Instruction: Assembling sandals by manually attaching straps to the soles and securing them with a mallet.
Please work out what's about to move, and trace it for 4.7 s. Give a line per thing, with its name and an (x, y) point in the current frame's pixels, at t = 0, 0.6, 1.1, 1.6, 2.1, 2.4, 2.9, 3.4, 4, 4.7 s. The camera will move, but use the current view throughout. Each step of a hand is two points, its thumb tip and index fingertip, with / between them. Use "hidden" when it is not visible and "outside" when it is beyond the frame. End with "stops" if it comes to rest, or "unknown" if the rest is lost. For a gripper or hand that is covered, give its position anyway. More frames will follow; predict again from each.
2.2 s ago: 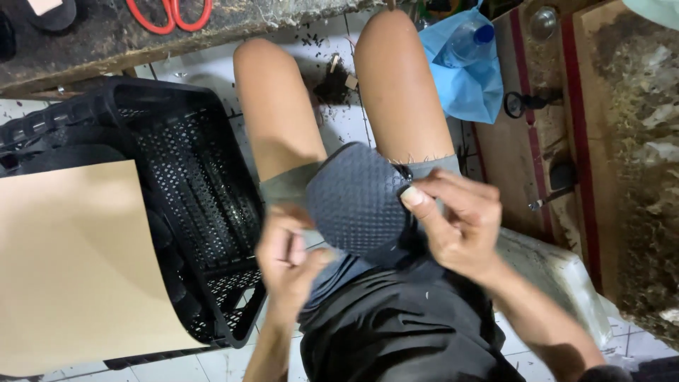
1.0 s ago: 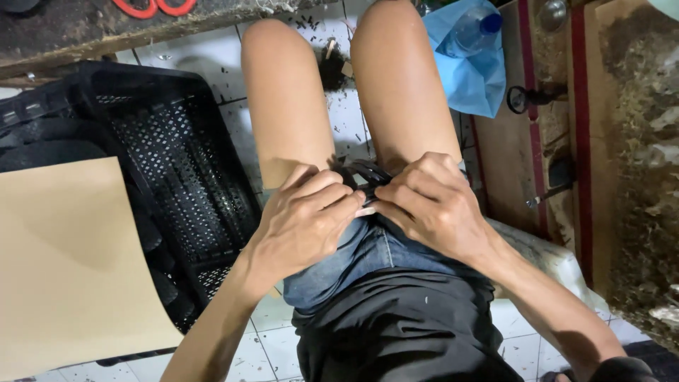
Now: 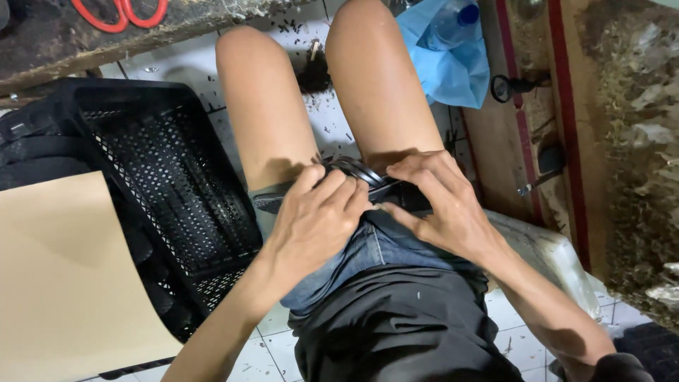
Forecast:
black strappy heeled sandal: (355, 185) (364, 185) (365, 189) (366, 189) (362, 190) (411, 129) (458, 142) (480, 135) (445, 143) (388, 191)
left hand: (355, 196)/(364, 189) (383, 202)/(370, 200) (373, 204)/(378, 209) (371, 211)/(378, 212) (370, 211)/(377, 210) (393, 246)/(348, 224) (459, 267)/(387, 223) (449, 256)/(406, 203) (413, 230)/(413, 218) (372, 222)/(362, 240)
right hand: (382, 199)/(383, 171) (400, 218)/(405, 178) (425, 218)/(429, 178) (417, 217)/(413, 187) (401, 217)/(395, 191) (450, 213)/(456, 163) (470, 229)/(430, 193) (474, 226)/(454, 180) (441, 252)/(442, 204) (408, 229)/(410, 245)

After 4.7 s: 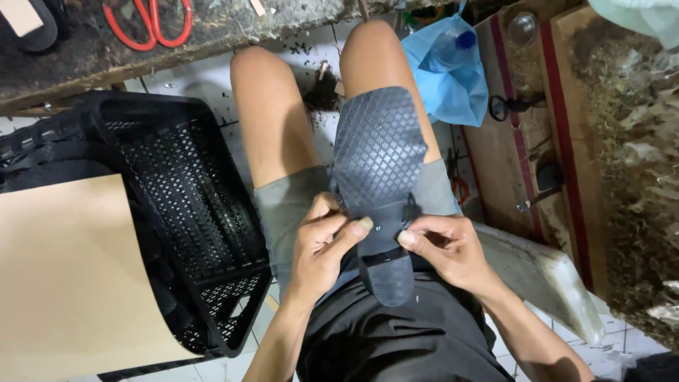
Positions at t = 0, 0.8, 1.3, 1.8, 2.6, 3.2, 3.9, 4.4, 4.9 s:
black strappy heeled sandal: (380, 196) (380, 218) (347, 207) (341, 191) (340, 181) (350, 182) (351, 201) (344, 243) (361, 285)
rusty metal cobbler's hammer: hidden hidden hidden hidden (431, 174) (434, 157) (463, 183) (502, 265) (514, 298)
left hand: (364, 225)/(355, 242) (377, 235)/(355, 244) (343, 192)/(322, 126) (338, 187)/(327, 122) (336, 191)/(322, 113) (359, 191)/(333, 114) (355, 208)/(339, 142) (356, 281)/(360, 205) (376, 308)/(386, 259)
right hand: (398, 233)/(401, 248) (402, 215)/(397, 216) (392, 102)/(397, 99) unknown

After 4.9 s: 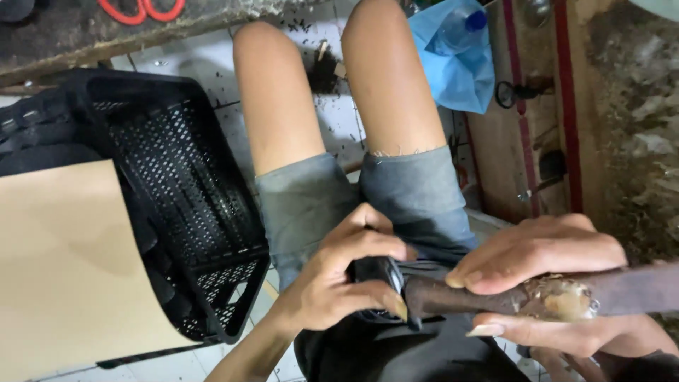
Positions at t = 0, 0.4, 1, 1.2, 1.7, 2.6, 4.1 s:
black strappy heeled sandal: (384, 278) (402, 300) (387, 175) (374, 175) (366, 191) (357, 181) (352, 181)
rusty metal cobbler's hammer: (557, 298) (557, 279) (480, 274) (469, 282) (521, 300) (495, 239) (483, 233)
left hand: (401, 302)/(411, 252) (414, 305)/(429, 283) (442, 262)/(432, 196) (401, 248)/(348, 191) (407, 267)/(385, 226) (403, 246)/(384, 210) (390, 240)/(387, 227)
right hand: (473, 324)/(469, 276) (492, 313)/(475, 276) (437, 258)/(449, 239) (419, 265)/(437, 244) (467, 294)/(471, 280) (452, 250)/(446, 235) (439, 244)/(438, 225)

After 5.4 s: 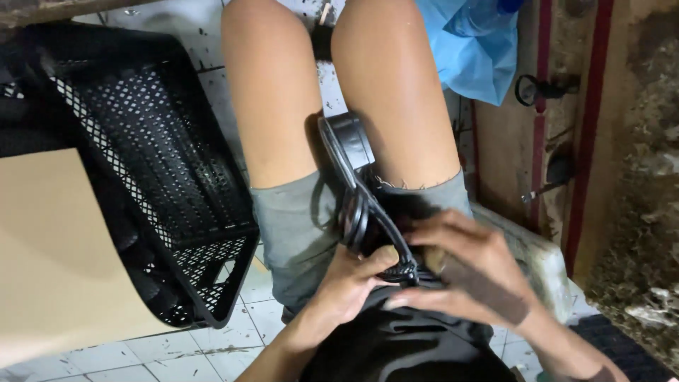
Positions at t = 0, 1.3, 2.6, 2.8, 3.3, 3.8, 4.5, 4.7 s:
black strappy heeled sandal: (363, 202) (374, 228) (376, 233) (382, 236) (388, 235) (382, 217) (374, 253) (378, 279)
rusty metal cobbler's hammer: (456, 271) (470, 223) (468, 214) (480, 214) (496, 221) (475, 227) (537, 231) (674, 317)
left hand: (389, 253)/(380, 217) (360, 241)/(349, 149) (369, 232)/(358, 135) (371, 238)/(369, 145) (383, 230)/(367, 144) (361, 157)/(362, 140) (358, 198)/(371, 174) (366, 255)/(375, 211)
right hand: (401, 292)/(408, 234) (419, 235)/(419, 216) (413, 230)/(413, 215) (437, 229)/(428, 215) (439, 231)/(435, 217) (421, 208)/(426, 202) (456, 222)/(459, 211) (545, 304)/(526, 269)

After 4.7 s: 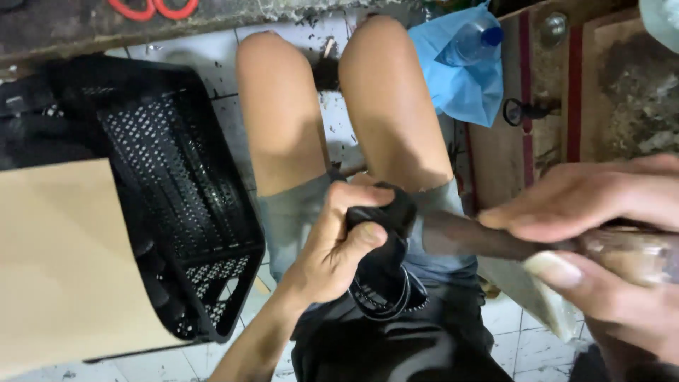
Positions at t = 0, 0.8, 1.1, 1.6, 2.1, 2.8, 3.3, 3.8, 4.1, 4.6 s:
black strappy heeled sandal: (384, 255) (384, 338) (404, 305) (421, 314) (350, 309) (390, 327) (389, 271) (400, 289) (435, 338) (444, 349)
rusty metal cobbler's hammer: (621, 253) outside outside outside (663, 370) (591, 372) (518, 299) (634, 365) outside outside
left hand: (373, 232)/(381, 198) (410, 379)/(404, 307) (432, 350)/(419, 260) (453, 354)/(426, 273) (401, 341)/(354, 258) (380, 266)/(418, 276) (351, 156)/(395, 188) (396, 270)/(424, 215) outside/(460, 250) (430, 377)/(442, 235)
right hand: (523, 257)/(507, 229) outside outside outside/(514, 379) (561, 372)/(535, 322) (493, 371)/(489, 337) (442, 272)/(451, 263) (573, 379)/(534, 334) (568, 360)/(549, 324) outside/(545, 370)

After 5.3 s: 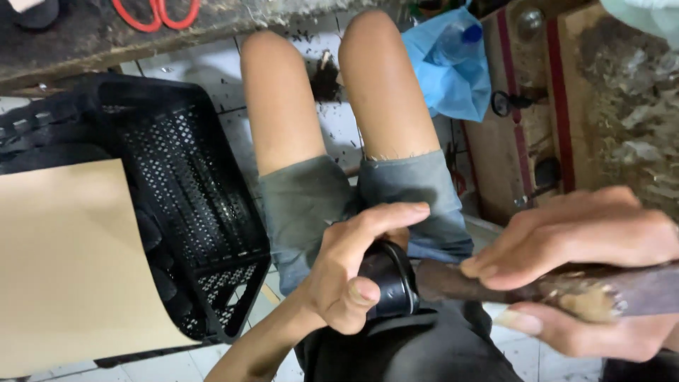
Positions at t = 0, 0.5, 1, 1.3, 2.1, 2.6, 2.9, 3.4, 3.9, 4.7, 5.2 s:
black strappy heeled sandal: (388, 280) (386, 280) (386, 274) (378, 278) (363, 202) (365, 190) (367, 192) (364, 186) (364, 185) (365, 189) (326, 238)
rusty metal cobbler's hammer: (584, 295) (613, 280) (553, 314) (557, 308) (464, 164) (425, 151) (458, 166) (433, 177) (434, 173) (440, 186) (442, 205)
left hand: (367, 286)/(419, 210) (343, 260)/(416, 234) (389, 284)/(424, 238) (375, 291)/(418, 221) (331, 100)/(361, 126) (333, 95)/(363, 117) (368, 198)/(352, 119) (372, 182)/(361, 119) (366, 179)/(362, 118) (368, 195)/(364, 120) (369, 208)/(381, 169)
right hand: (494, 318)/(482, 285) (515, 290)/(506, 261) (455, 314)/(456, 303) (475, 317)/(469, 298) (425, 159)/(423, 155) (386, 144)/(384, 143) (418, 166)/(414, 157) (400, 168)/(395, 164) (401, 164)/(400, 160) (402, 183)/(402, 180) (408, 219)/(393, 176)

